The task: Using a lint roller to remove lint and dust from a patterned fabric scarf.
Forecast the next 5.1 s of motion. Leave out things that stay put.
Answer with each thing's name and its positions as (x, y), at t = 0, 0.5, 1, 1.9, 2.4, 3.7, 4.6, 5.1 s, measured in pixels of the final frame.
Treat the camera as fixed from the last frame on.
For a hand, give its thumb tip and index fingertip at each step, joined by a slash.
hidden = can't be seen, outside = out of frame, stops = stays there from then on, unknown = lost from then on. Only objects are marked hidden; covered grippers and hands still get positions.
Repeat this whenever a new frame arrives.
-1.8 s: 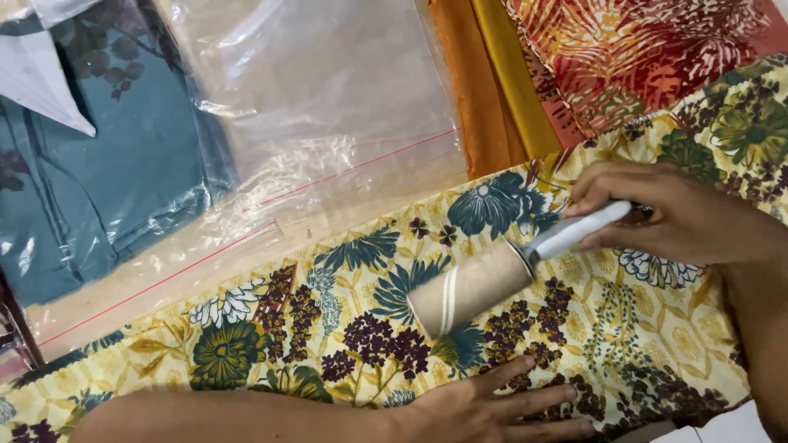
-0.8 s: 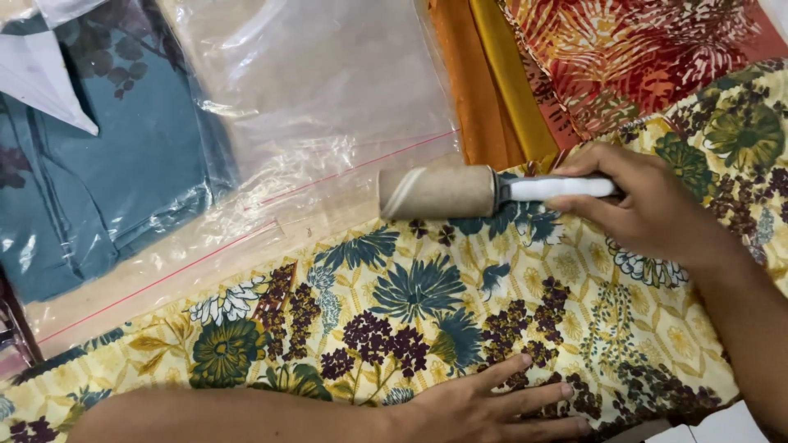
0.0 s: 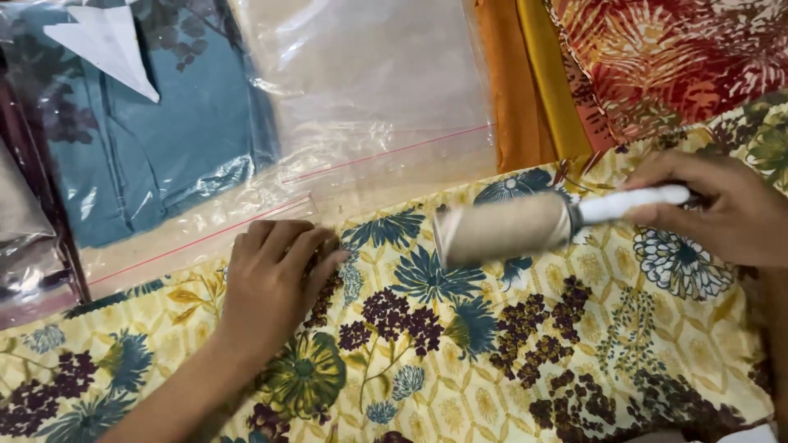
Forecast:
lint roller with white and gray handle: (544, 221) (527, 200) (516, 199) (543, 168) (529, 267) (541, 242) (563, 292) (565, 301)
left hand: (350, 256)/(330, 237) (334, 235)/(316, 231) (336, 237)/(325, 222) (332, 238)/(323, 218) (340, 261)/(328, 215) outside/(431, 404) (414, 247)/(404, 213) (419, 234)/(396, 215)
right hand: (644, 217)/(623, 195) (622, 211)/(607, 194) (607, 204)/(595, 191) (636, 187)/(626, 168) (615, 233)/(594, 234) (616, 196)/(614, 239) (625, 231)/(660, 269) (628, 235)/(663, 272)

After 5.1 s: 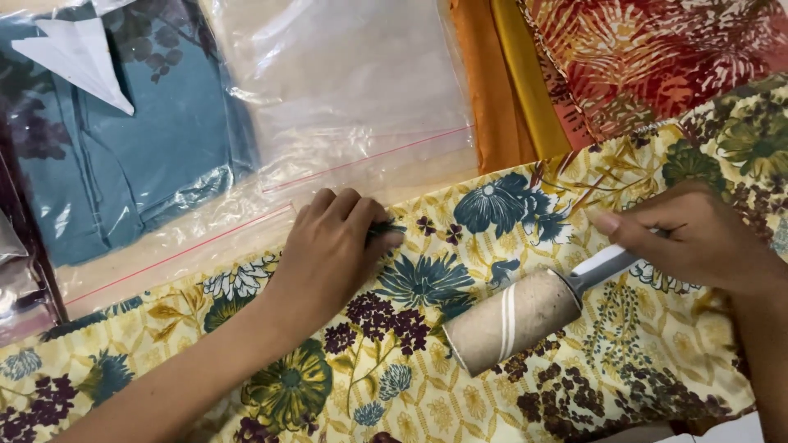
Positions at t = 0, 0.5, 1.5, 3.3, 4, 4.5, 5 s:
lint roller with white and gray handle: (550, 300) (553, 307) (564, 212) hidden (525, 304) (529, 336) (544, 362)
left hand: (403, 239)/(379, 221) (396, 231)/(381, 224) (454, 403)/(482, 336) outside (378, 331)/(379, 259) stops
right hand: (609, 233)/(644, 268) (607, 239)/(633, 274) (646, 163)/(652, 216) unknown

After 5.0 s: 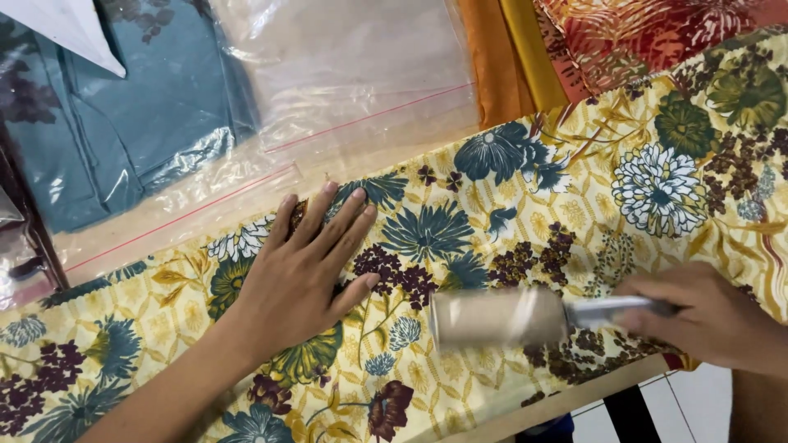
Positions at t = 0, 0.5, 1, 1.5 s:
lint roller with white and gray handle: (539, 316) (567, 357) (623, 361) (603, 368)
left hand: (379, 282)/(377, 209) (378, 281)/(375, 209) (383, 276)/(374, 206) (495, 285)/(519, 222)
right hand: (623, 321)/(609, 317) (652, 333)/(636, 326) (685, 305)/(697, 326) (671, 314)/(675, 343)

